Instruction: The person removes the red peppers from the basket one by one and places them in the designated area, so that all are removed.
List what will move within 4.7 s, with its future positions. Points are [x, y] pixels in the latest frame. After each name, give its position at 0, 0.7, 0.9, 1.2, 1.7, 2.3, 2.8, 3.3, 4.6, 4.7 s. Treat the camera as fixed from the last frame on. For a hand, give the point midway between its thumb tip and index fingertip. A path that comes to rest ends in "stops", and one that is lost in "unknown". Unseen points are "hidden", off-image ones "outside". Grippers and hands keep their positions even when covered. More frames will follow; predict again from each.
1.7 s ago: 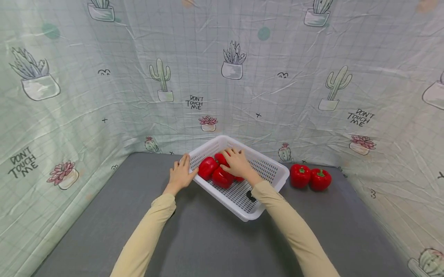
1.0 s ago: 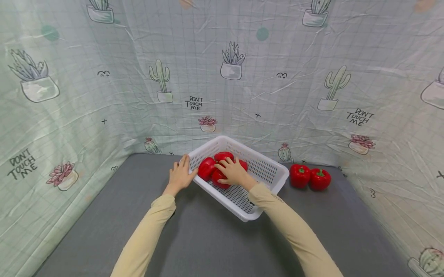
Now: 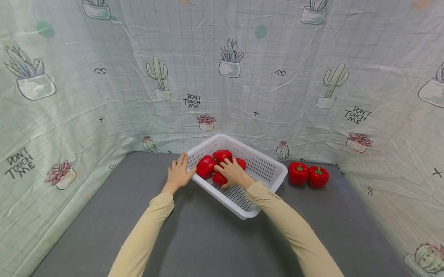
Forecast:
red bell pepper: [221, 177] [222, 177] [221, 177] [220, 174] [217, 172] [220, 171] [227, 177] [240, 180] [275, 183] [279, 184]
right hand: [218, 179] [218, 180] [217, 178] [216, 176] [213, 174] [216, 175] [223, 183] [234, 187] [269, 186] [272, 186]

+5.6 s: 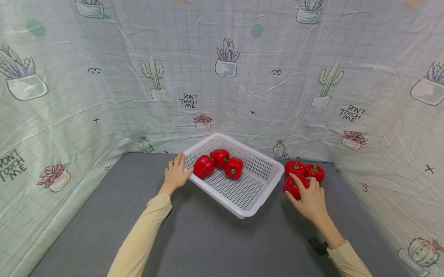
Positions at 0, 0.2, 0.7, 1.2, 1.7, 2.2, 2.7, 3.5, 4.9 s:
right hand: [289, 185] [290, 185] [292, 185] [292, 184] [291, 185] [291, 188] [294, 191] [294, 191] [275, 179]

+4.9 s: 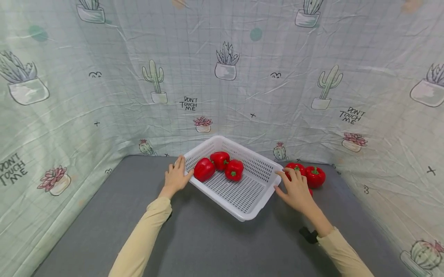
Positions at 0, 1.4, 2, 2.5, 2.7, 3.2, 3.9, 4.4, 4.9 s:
right hand: [275, 181] [233, 147] [224, 149] [212, 159] [209, 166] [204, 172] [205, 174] [207, 174] [209, 173]

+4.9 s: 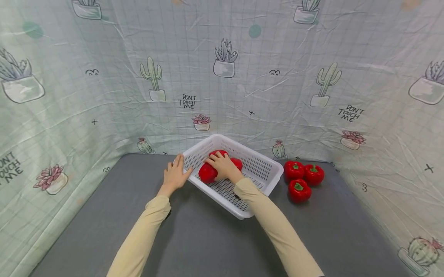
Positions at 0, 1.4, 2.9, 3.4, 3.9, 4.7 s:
red bell pepper: [209, 172] [219, 167] [249, 171] [256, 172] [264, 172] [286, 177]
right hand: [207, 171] [213, 169] [242, 171] [248, 171] [257, 171] [281, 175]

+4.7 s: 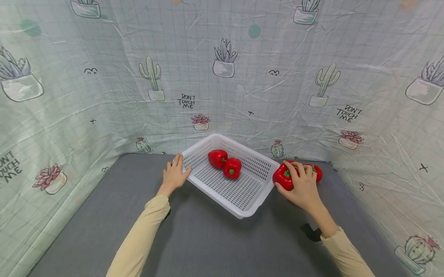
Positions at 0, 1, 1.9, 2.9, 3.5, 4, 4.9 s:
red bell pepper: [285, 177] [319, 185] [327, 185] [321, 187] stops
right hand: [280, 174] [317, 181] [321, 179] [316, 180] [319, 180] [321, 181] [324, 179]

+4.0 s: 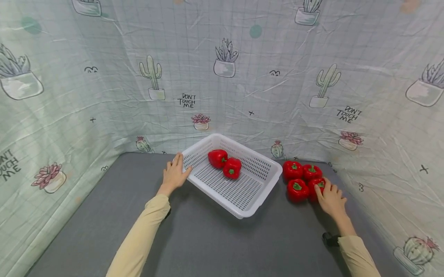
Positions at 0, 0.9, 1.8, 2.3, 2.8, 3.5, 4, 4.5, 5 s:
right hand: [320, 181] [324, 179] [323, 174] [311, 164] [294, 152] [264, 131] [240, 133] [231, 140] [229, 152]

